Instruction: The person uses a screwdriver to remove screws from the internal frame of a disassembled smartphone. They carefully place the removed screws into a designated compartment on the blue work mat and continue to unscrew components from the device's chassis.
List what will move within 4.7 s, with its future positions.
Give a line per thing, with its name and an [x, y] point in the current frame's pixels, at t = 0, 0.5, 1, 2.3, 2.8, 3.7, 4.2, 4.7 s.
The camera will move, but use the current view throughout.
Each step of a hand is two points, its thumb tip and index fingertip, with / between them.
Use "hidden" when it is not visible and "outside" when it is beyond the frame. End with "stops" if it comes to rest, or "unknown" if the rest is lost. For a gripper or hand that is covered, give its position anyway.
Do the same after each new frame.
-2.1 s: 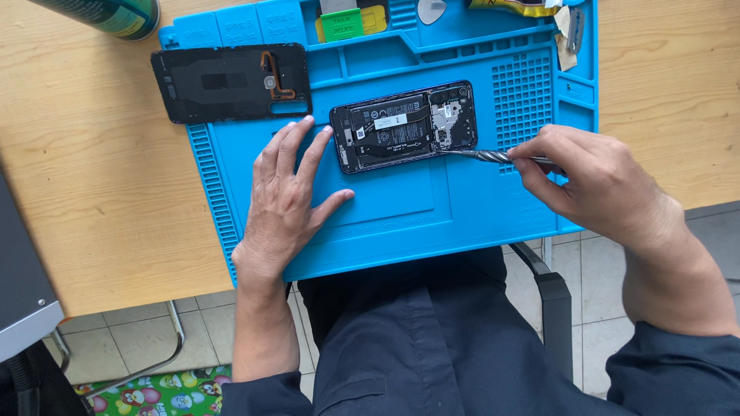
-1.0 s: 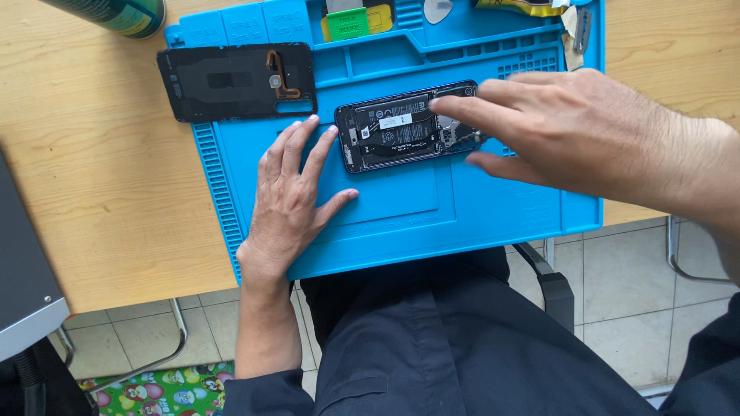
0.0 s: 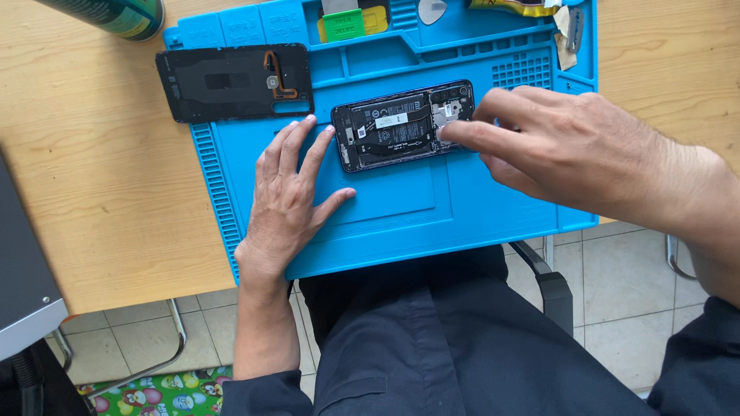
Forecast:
opened smartphone with exposed battery: [404, 126] [404, 126] [404, 126] [409, 126] [422, 160] stops
precision screwdriver with spiral metal grip: hidden hidden [490, 154] [544, 151] [510, 142] [394, 78] [493, 43] [553, 50]
left hand: [356, 196]/[332, 134] [357, 196]/[333, 133] [357, 196]/[333, 134] [374, 180]/[371, 115] [416, 237]/[382, 184] [484, 300]/[477, 226] [375, 201]/[352, 122] [378, 203]/[364, 120]
right hand: [484, 165]/[455, 131] [497, 160]/[466, 136] [511, 174]/[497, 157] [547, 177]/[535, 166] [522, 167]/[513, 174] [411, 94]/[411, 101] [517, 62]/[514, 48] [585, 68]/[586, 43]

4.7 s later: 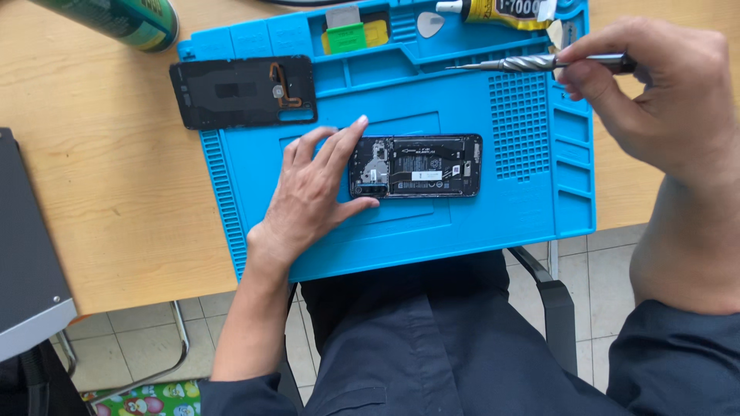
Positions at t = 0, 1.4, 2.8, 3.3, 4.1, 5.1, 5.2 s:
opened smartphone with exposed battery: [415, 166] [393, 157] stops
precision screwdriver with spiral metal grip: [538, 64] [454, 100] [452, 114] [451, 113] [459, 109] [466, 114] [460, 115]
left hand: [376, 209]/[361, 129] [363, 209]/[332, 139] [365, 209]/[335, 140] [365, 209]/[335, 141] [365, 209]/[336, 140] [369, 211]/[350, 148] [368, 210]/[350, 148]
right hand: [568, 80]/[568, 57] [459, 122]/[441, 82] [465, 128]/[506, 95] [472, 125]/[503, 96] [481, 124]/[501, 96] [479, 124]/[522, 110] [488, 131]/[506, 112]

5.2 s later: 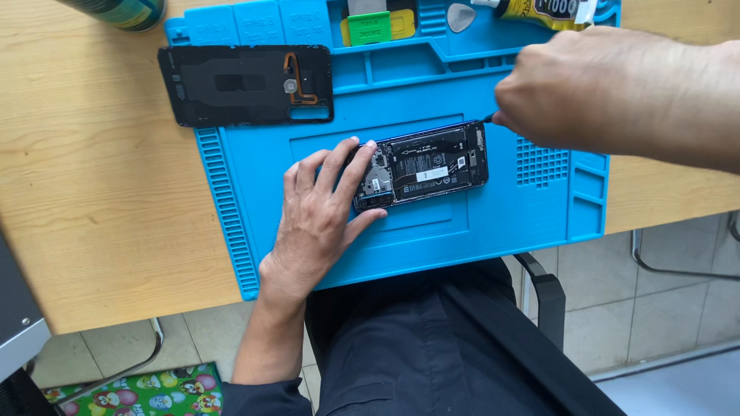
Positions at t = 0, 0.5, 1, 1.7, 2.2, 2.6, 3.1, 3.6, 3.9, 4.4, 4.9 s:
opened smartphone with exposed battery: [419, 165] [423, 165] [428, 167] [430, 164] [427, 165] [449, 177] stops
left hand: [385, 218]/[371, 151] [384, 218]/[369, 152] [385, 218]/[369, 149] [385, 215]/[370, 148] [385, 215]/[370, 148] [434, 185]/[448, 129] [423, 188]/[440, 148] [509, 136]/[510, 115] [503, 130]/[520, 110] [496, 129]/[516, 115] [497, 140]/[509, 119]
right hand: [521, 137]/[539, 117] [529, 151]/[500, 127] [529, 144]/[506, 105] [547, 146]/[504, 111] [531, 130]/[544, 104] [504, 125]/[486, 85] [513, 127]/[545, 102] [526, 127]/[501, 102] [503, 124]/[493, 87] [504, 128]/[481, 85] [497, 125]/[481, 97]

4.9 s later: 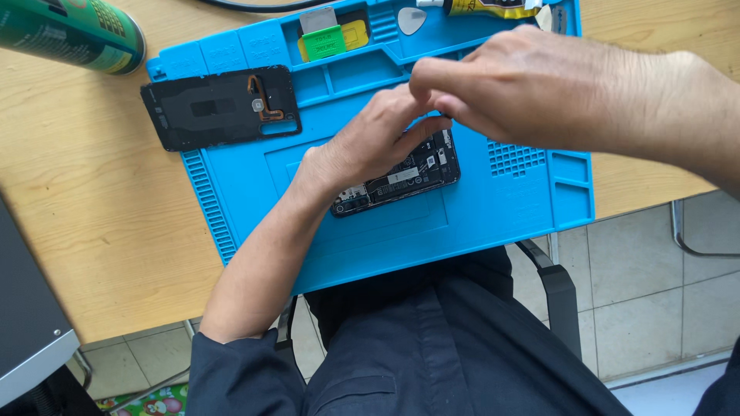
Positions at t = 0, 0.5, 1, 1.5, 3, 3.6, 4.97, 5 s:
precision screwdriver with spiral metal grip: hidden [443, 116] [457, 95] [464, 104] [601, 90] [615, 127] [588, 125] [589, 125]
left hand: [450, 133]/[459, 111] [455, 132]/[453, 102] [465, 130]/[456, 101] [420, 177]/[403, 117] [377, 217]/[358, 154] stops
right hand: [445, 119]/[428, 93] [458, 126]/[399, 93] [448, 135]/[415, 81] [472, 125]/[423, 79] [629, 93]/[619, 89] [640, 137]/[626, 132] [596, 146]/[596, 126] [596, 148]/[595, 120]

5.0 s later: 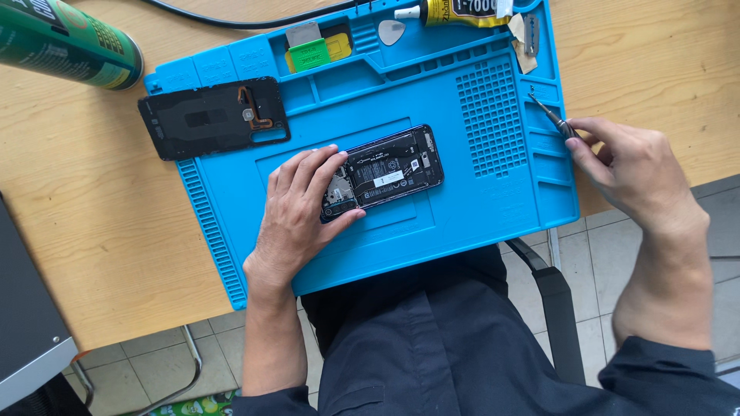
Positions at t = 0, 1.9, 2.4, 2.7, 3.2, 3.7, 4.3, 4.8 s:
opened smartphone with exposed battery: [378, 173] [372, 175] [372, 175] [372, 175] [375, 166] [372, 148] stops
precision screwdriver with spiral metal grip: [567, 129] [559, 87] [550, 107] [528, 134] [448, 147] [493, 81] [463, 110] [436, 119]
right hand: [574, 151]/[572, 125] [559, 117]/[559, 87] [545, 126]/[543, 125] [500, 155]/[521, 158] [432, 197]/[443, 141] [514, 104]/[497, 73] [481, 117]/[486, 104] [457, 135]/[445, 109]

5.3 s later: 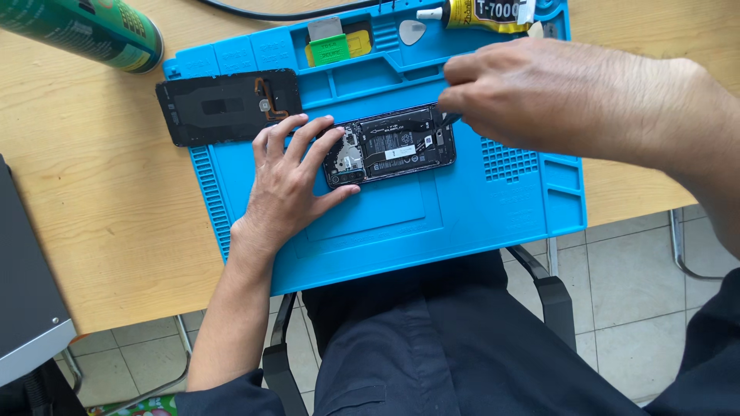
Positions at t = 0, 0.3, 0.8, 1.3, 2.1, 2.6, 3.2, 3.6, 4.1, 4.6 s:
precision screwdriver with spiral metal grip: [450, 119] [449, 123] hidden hidden [453, 116] [459, 119] [504, 144] [512, 129] [457, 117] [469, 108]
right hand: [488, 143]/[447, 108] [496, 151]/[442, 114] [469, 141]/[478, 105] [460, 141]/[418, 102] [463, 140]/[438, 102] [482, 134]/[449, 101] [527, 156]/[515, 143] [529, 138]/[521, 129] [470, 125]/[493, 108] [476, 133]/[430, 85]

